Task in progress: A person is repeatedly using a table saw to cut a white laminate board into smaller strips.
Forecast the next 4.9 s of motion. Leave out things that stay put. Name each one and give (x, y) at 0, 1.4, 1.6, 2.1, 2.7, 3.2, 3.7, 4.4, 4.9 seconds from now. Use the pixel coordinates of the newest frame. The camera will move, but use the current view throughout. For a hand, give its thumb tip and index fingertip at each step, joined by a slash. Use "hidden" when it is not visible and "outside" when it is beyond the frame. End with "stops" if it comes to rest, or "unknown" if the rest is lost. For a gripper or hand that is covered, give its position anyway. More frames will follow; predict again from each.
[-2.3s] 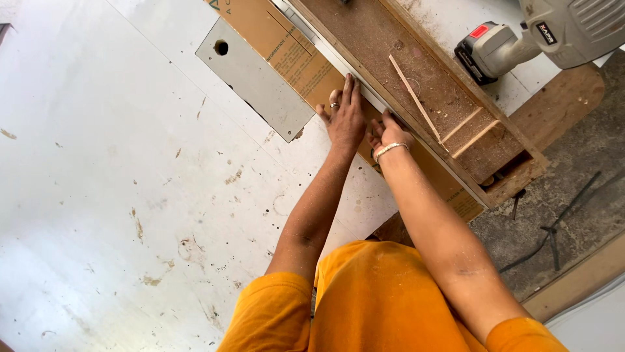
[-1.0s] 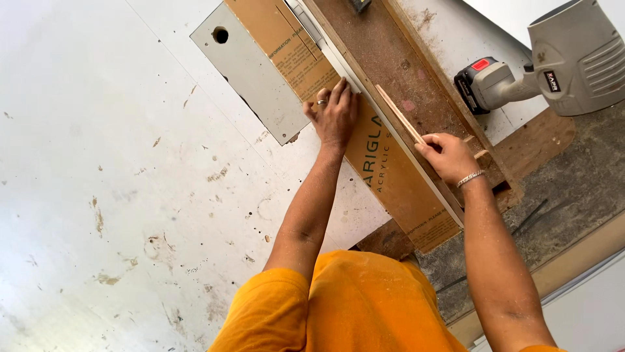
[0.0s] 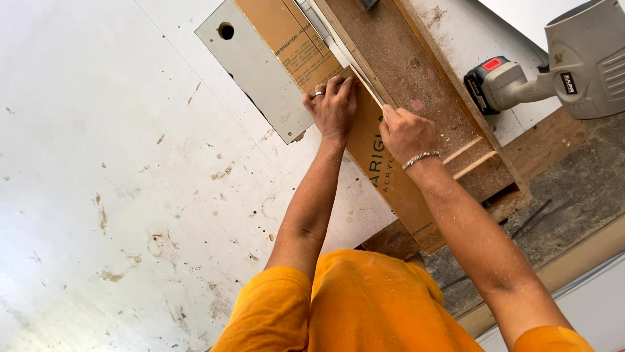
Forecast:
white laminate board: (525, 14) (525, 14) outside outside outside (506, 275) (387, 234) (389, 212) (359, 166)
thin wooden stick: (373, 94) (442, 123) stops
left hand: (351, 87)/(350, 80) (384, 202)/(371, 191) (493, 186)/(465, 165) (608, 74)/(593, 63) outside (473, 322)/(470, 315) (357, 260)/(347, 252) (360, 225)/(341, 219) (318, 180)/(302, 177)
right hand: (386, 118)/(387, 117) (617, 132)/outside outside outside outside outside (435, 344)/(433, 339) (427, 313)/(418, 318) (392, 272)/(385, 275)

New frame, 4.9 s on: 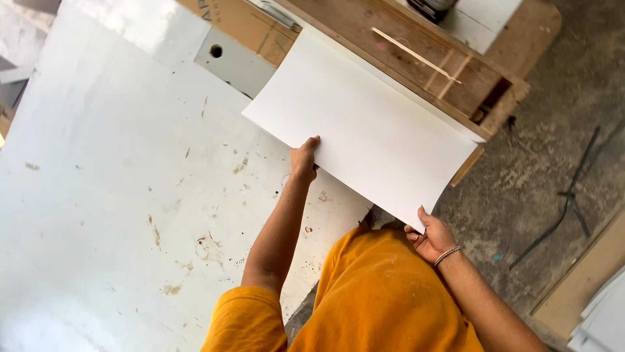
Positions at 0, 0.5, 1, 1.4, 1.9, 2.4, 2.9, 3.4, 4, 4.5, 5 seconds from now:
white laminate board: (359, 127) (304, 96) (254, 63) (226, 47) (194, 25) (303, 116) (410, 165) (392, 146) (312, 102) (235, 52) (197, 25)
left hand: (319, 137)/(308, 145) (292, 130)/(285, 137) (274, 120)/(268, 126) (238, 96)/(231, 103) (179, 58)/(175, 59) (327, 160)/(321, 163) (341, 166)/(334, 166) (332, 147)/(317, 150) (326, 156)/(318, 156) (259, 106)/(251, 114) (189, 66)/(188, 67)
right hand: (419, 208)/(414, 214) (363, 173)/(357, 180) (315, 130)/(309, 149) (331, 141)/(320, 158) (348, 139)/(336, 155) (377, 179)/(374, 182) (471, 246)/(468, 253) (452, 225)/(452, 235) (375, 178)/(379, 187) (330, 141)/(319, 156) (340, 147)/(328, 163)

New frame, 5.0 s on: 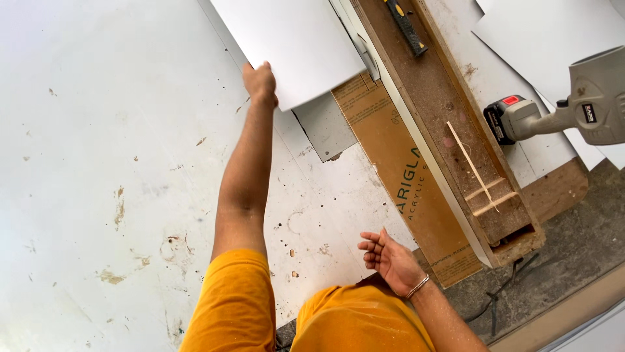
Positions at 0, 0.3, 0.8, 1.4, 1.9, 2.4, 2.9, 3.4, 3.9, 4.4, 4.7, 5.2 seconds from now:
white laminate board: (285, 22) (286, 56) (376, 214) (426, 247) (395, 191) (347, 115) (315, 66) (293, 26) (358, 159) (414, 255) (436, 285) (451, 286)
left hand: (263, 67)/(258, 64) (300, 120)/(284, 109) (323, 211)/(318, 207) (369, 230)/(363, 228) (339, 170)/(327, 167) (342, 176)/(332, 173) (299, 114)/(290, 114) (268, 55)/(264, 56) (355, 222)/(339, 205) (364, 230)/(357, 225) (397, 258)/(395, 254) (400, 253)/(395, 237)
right hand: (384, 230)/(362, 237) (392, 227)/(376, 227) (417, 310)/(414, 304) (447, 347)/outside (414, 286)/(413, 297) (368, 207)/(359, 216) (378, 221)/(357, 227) (389, 233)/(367, 240) (404, 262)/(389, 260) (428, 351)/(427, 345) outside outside

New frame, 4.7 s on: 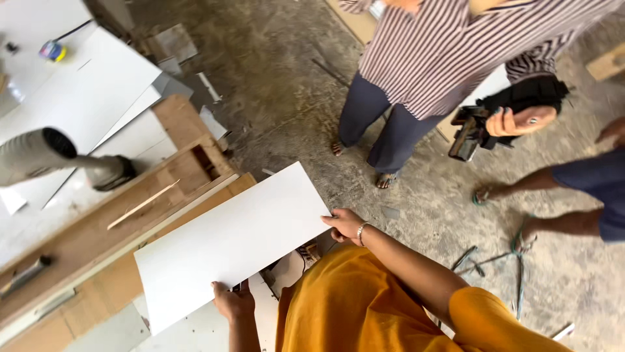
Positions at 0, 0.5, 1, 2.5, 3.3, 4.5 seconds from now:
white laminate board: (232, 244) (234, 230) (233, 229) (233, 227) (224, 228) (231, 228)
left hand: (214, 280)/(218, 276) (222, 267)/(215, 267) (222, 263)/(221, 261) (224, 265)/(225, 272) (213, 269)/(223, 271) (223, 267)/(228, 274)
right hand: (320, 218)/(325, 223) (333, 209)/(328, 217) (329, 197)/(325, 204) (323, 198)/(325, 201) stops

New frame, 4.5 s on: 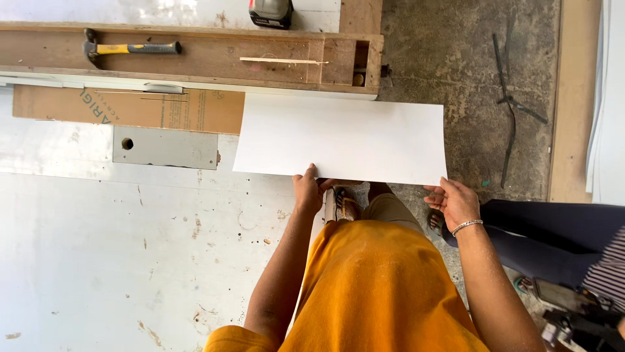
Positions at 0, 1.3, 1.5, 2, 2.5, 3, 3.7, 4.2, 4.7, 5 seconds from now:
white laminate board: (342, 138) (218, 134) (169, 129) (99, 127) (35, 129) (201, 157) (325, 126) (269, 120) (181, 123) (118, 122)
left hand: (311, 164)/(307, 172) (195, 157)/(198, 163) (195, 159)/(200, 165) (144, 155)/(150, 160) (75, 153)/(81, 161) (232, 186)/(234, 187) (280, 150)/(279, 157) (227, 149)/(231, 155) (221, 152)/(227, 158) (165, 150)/(175, 156)
right hand: (441, 177)/(441, 182) (305, 165)/(308, 170) (257, 162)/(260, 168) (204, 155)/(209, 171) (248, 165)/(256, 182) (281, 173)/(286, 172) (423, 153)/(422, 157) (360, 147)/(364, 153) (267, 146)/(272, 151) (215, 143)/(217, 156)

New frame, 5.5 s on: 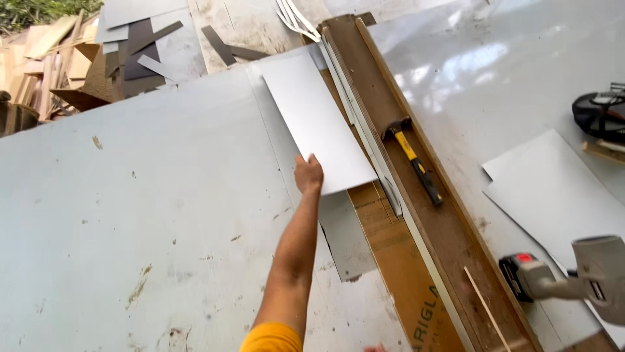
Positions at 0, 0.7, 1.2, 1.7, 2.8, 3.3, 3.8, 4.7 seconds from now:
white laminate board: (316, 122) (380, 345) outside (421, 317) (341, 143) (338, 188) outside (435, 328)
left hand: (310, 152)/(306, 157) (339, 332)/(326, 322) outside (369, 271)/(365, 276) (332, 172)/(327, 178) (343, 250)/(337, 242) (365, 330)/(358, 325) (395, 318)/(390, 319)
right hand: (383, 317)/(365, 323) outside outside outside (380, 335)/(360, 344) (398, 337)/(384, 340) outside outside

